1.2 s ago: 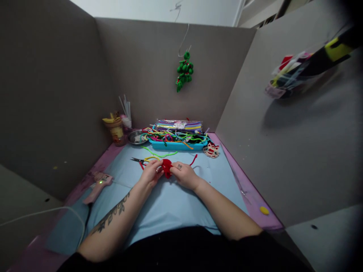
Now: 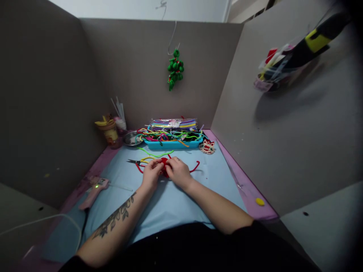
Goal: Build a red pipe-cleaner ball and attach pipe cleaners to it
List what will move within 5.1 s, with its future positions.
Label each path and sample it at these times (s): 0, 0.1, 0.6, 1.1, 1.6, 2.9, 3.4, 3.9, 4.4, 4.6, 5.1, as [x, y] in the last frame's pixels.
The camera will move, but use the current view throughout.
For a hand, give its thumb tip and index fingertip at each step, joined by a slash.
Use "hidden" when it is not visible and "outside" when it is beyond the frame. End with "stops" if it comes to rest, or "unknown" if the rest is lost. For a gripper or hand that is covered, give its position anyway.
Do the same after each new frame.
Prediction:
left hand: [165, 164]/[162, 161] [164, 164]/[159, 161] [165, 165]/[159, 161] [165, 164]/[158, 161] [166, 164]/[157, 158] [158, 161]/[156, 157] [165, 166]/[154, 155] [165, 167]/[158, 155] [164, 168]/[161, 161] [165, 168]/[160, 162] [163, 163]/[156, 160]

